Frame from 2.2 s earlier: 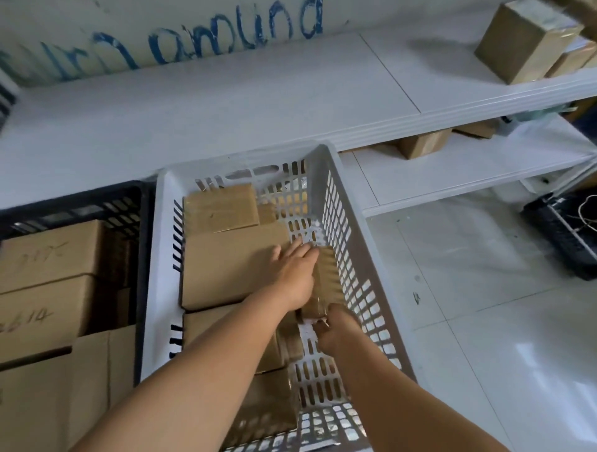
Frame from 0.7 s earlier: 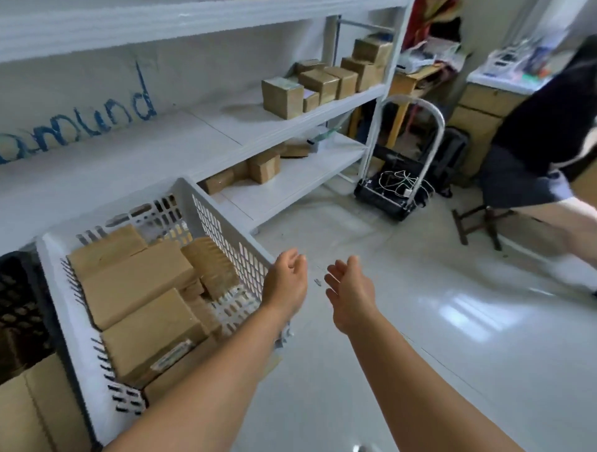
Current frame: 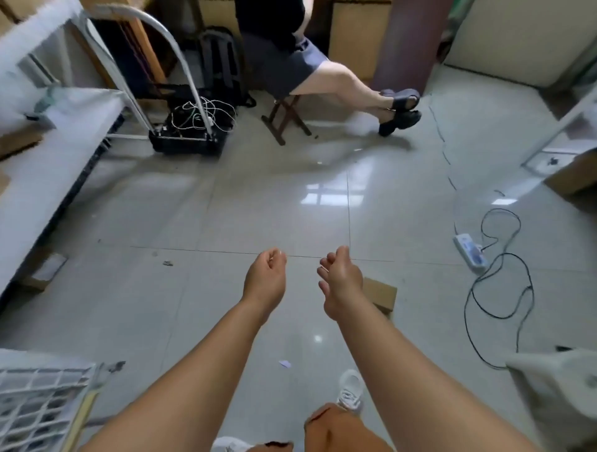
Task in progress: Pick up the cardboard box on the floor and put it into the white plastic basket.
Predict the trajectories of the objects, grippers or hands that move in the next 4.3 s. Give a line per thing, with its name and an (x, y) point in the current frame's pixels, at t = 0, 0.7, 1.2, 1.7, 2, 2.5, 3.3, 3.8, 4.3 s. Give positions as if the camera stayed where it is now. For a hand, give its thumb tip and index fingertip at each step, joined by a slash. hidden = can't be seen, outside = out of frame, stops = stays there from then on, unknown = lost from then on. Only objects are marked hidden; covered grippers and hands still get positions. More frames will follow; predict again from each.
small taped cardboard box with shipping label: (378, 295) (378, 295) (378, 295) (380, 294) (380, 292) (393, 242) (359, 199) (188, 232) outside
left hand: (278, 248)/(284, 255) (390, 251)/(385, 259) (368, 269)/(362, 276) (366, 281)/(365, 286) (364, 274)/(366, 283) (360, 220)/(372, 234) (317, 175)/(330, 193) (111, 250)/(113, 240) outside
right hand: (335, 254)/(322, 265) (460, 266)/(443, 275) (412, 282)/(405, 291) (398, 287)/(395, 295) (401, 283)/(394, 289) (428, 241)/(408, 247) (396, 175)/(381, 188) (237, 188)/(229, 200) outside

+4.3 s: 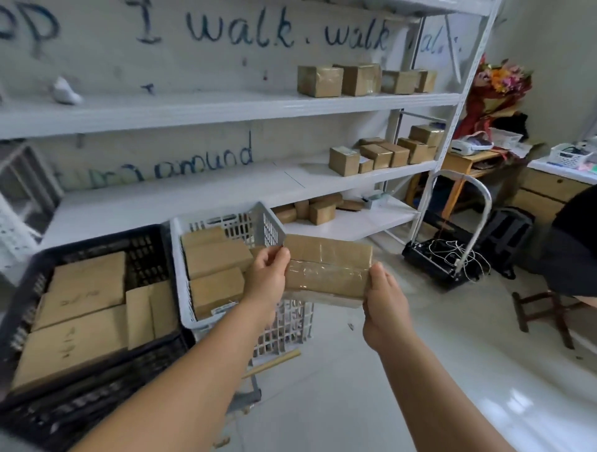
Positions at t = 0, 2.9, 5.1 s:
small taped cardboard box with shipping label: (326, 269) (275, 290) hidden
left hand: (288, 246)/(289, 245) (239, 261)/(232, 244) (242, 289)/(245, 256)
right hand: (373, 264)/(361, 267) (268, 309)/(277, 311) unknown

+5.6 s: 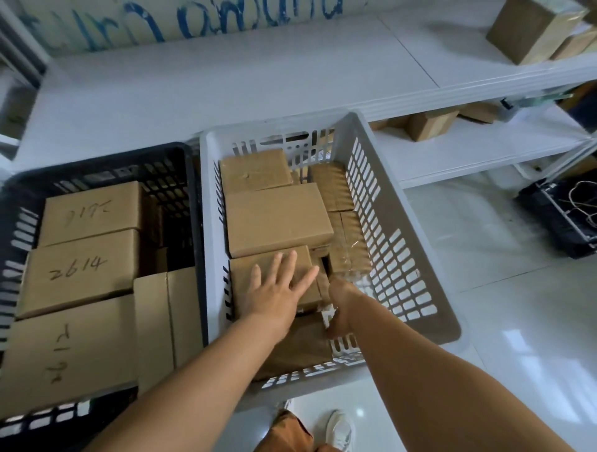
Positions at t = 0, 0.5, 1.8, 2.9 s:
left hand: (272, 312)/(316, 259) (302, 312)/(309, 249) (44, 393)/(67, 320) (112, 353)/(139, 296)

